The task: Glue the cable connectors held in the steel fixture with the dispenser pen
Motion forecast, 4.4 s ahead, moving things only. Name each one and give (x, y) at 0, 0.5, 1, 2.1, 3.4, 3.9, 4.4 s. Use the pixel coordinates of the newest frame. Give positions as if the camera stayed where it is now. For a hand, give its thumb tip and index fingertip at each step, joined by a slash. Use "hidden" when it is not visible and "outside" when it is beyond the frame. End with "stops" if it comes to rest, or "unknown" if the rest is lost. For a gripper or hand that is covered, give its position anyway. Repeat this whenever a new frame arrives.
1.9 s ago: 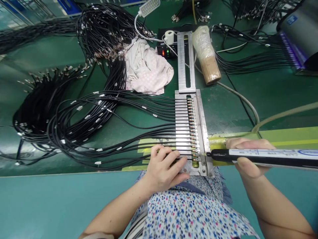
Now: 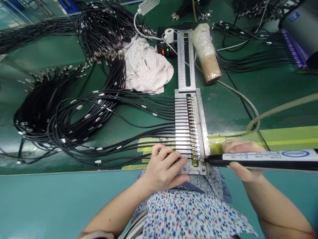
black and white dispenser pen: (263, 159) (277, 149) hidden (229, 84) (210, 67) (211, 62) (210, 59)
taped cardboard tube: (207, 53) (207, 53) (207, 53) (211, 35) (204, 37) (204, 32) (204, 32)
slotted steel cover plate: (186, 60) (186, 60) (186, 60) (186, 60) (186, 60) (190, 57) (187, 48)
left hand: (191, 179)/(187, 160) (190, 177)/(187, 160) (195, 76)/(202, 67) (213, 44)/(220, 42) (207, 44)/(211, 45) (189, 51)/(195, 39) (190, 49)/(187, 52)
right hand: (227, 161)/(232, 166) (252, 148)/(252, 135) unknown

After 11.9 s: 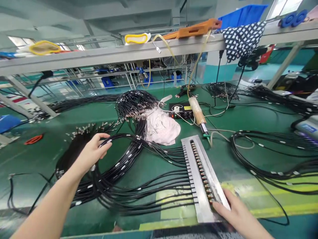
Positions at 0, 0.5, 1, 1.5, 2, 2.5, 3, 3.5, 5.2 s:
slotted steel cover plate: (204, 175) (203, 177) (196, 144) (191, 125) (189, 122) stops
bundle of black cables: (124, 174) (131, 175) (132, 140) (132, 140) (132, 140) (142, 163) (147, 163) (148, 166) (143, 172)
left hand: (113, 140)/(113, 136) (145, 155)/(147, 146) (185, 155)/(180, 147) (186, 155)/(181, 146) (182, 157)/(176, 149) (183, 159)/(177, 154) (187, 152)/(180, 152) (184, 153)/(177, 155) (184, 179)/(180, 174)
right hand: (213, 198)/(213, 196) (215, 219)/(213, 208) unknown

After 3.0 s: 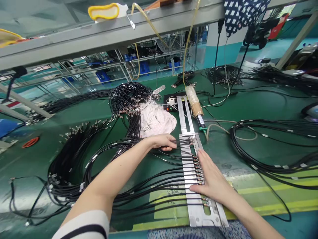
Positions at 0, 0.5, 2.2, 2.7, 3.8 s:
bundle of black cables: (129, 169) (133, 171) (124, 179) (128, 174) (122, 180)
left hand: (181, 150)/(174, 149) (179, 151)/(171, 152) (178, 178)/(174, 174) (178, 203)/(177, 189) (177, 196)/(180, 191)

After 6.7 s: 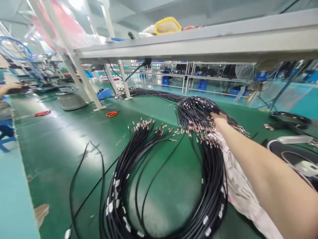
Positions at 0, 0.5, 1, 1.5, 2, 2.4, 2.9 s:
right hand: (209, 109)/(210, 109) (225, 110)/(227, 109) (233, 212)/(218, 200) unknown

